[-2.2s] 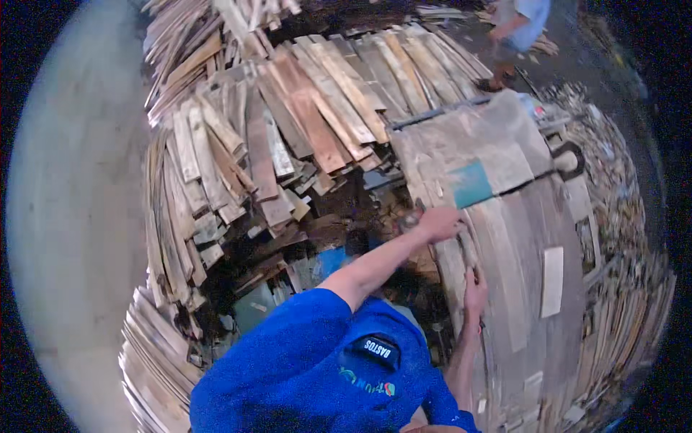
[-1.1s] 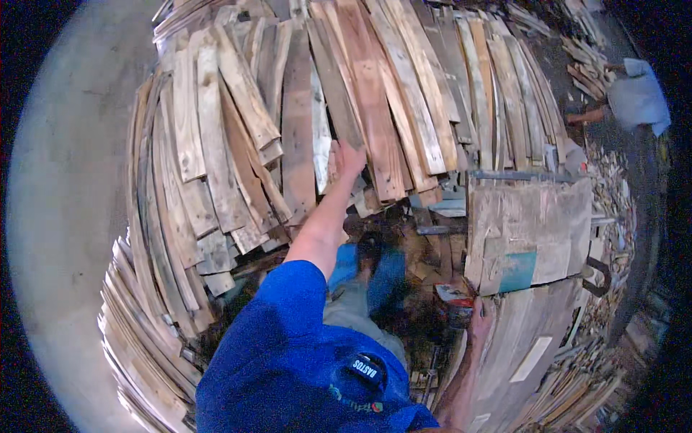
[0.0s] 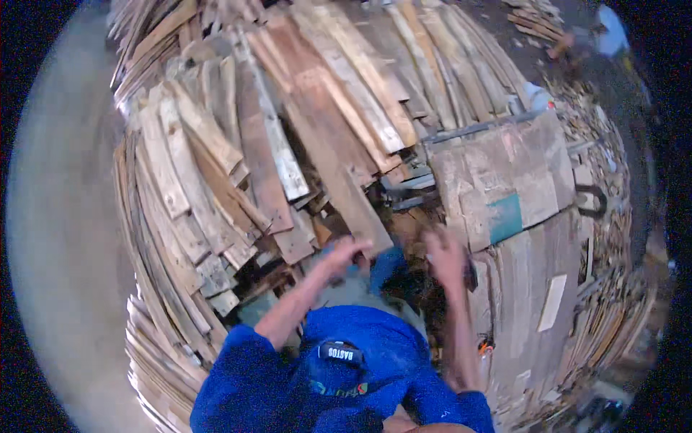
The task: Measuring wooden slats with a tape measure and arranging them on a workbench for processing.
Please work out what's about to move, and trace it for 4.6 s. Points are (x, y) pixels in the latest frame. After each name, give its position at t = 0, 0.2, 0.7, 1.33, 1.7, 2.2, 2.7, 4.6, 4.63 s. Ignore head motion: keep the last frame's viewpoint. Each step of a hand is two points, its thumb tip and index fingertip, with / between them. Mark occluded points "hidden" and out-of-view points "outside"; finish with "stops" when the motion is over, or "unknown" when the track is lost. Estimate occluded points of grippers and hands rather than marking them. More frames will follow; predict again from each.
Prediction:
grey-brown wooden slat: (337, 182) (354, 191) (437, 293) (491, 325) (522, 289) (501, 299) (503, 300) (500, 307) (500, 307)
left hand: (372, 244)/(372, 246) (404, 277)/(404, 275) (483, 296)/(476, 274) (505, 322)/(497, 304) (537, 292)/(531, 271) (517, 305)/(525, 286) (502, 302)/(512, 285) (513, 309)/(509, 291) (513, 309)/(509, 291)
right hand: (430, 239)/(439, 229) (382, 238)/(398, 242) (468, 331)/(467, 327) (508, 365)/(512, 357) (487, 367)/(491, 361) (484, 361)/(486, 357) (505, 339)/(507, 337) (509, 330)/(514, 334) (510, 330)/(515, 334)

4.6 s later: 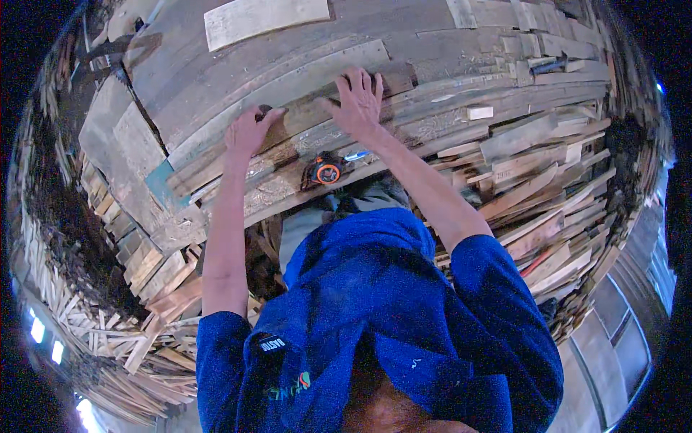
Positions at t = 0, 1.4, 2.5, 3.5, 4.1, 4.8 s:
grey-brown wooden slat: (292, 118) (287, 123) (273, 105) stops
left hand: (280, 112)/(262, 114) (284, 129)/(260, 118) (279, 104)/(252, 94) stops
right hand: (321, 102)/(337, 79) (336, 107)/(345, 76) (328, 85)/(344, 55) stops

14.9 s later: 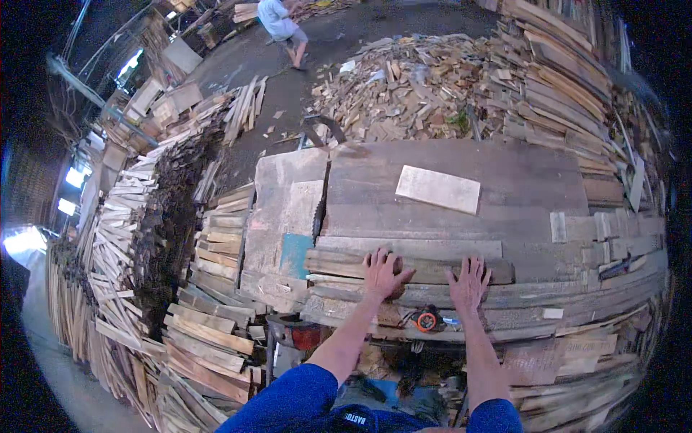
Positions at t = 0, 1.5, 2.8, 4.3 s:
grey-brown wooden slat: (411, 270) (427, 271) (417, 251) (421, 295)
left hand: (411, 271)/(396, 255) (403, 267)/(393, 249) (392, 253)/(381, 237) (398, 294)/(392, 277)
right hand: (449, 273)/(468, 258) (447, 270)/(467, 255) (414, 387)/(412, 383) (447, 291)/(459, 279)

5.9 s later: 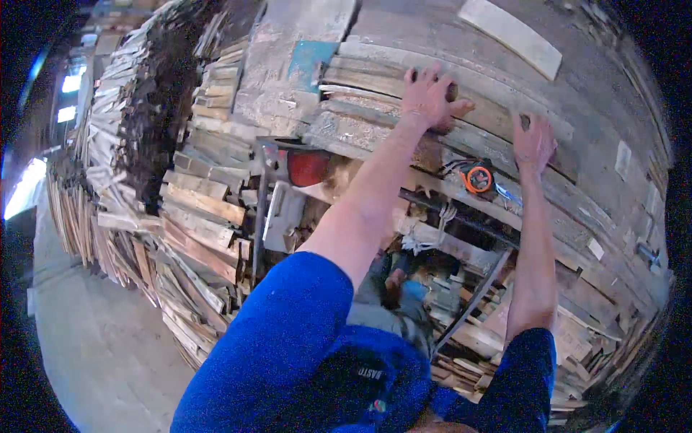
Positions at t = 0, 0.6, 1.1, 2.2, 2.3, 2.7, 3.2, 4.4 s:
grey-brown wooden slat: (467, 109) (474, 111) (452, 97) (457, 121) (463, 121) (469, 125) (502, 217) hidden
wooden sliding saw tabletop: (492, 63) (504, 70) (480, 47) (490, 72) stops
left hand: (472, 107)/(452, 76) (458, 103)/(443, 80) (453, 91)/(434, 72) outside unknown
right hand: (510, 113)/(528, 114) (511, 108)/(522, 110) (514, 102)/(525, 105) (511, 119)/(527, 116) (515, 123)/(534, 119) (528, 136)/(540, 139) (530, 302)/(536, 286) (295, 152)/(316, 142)

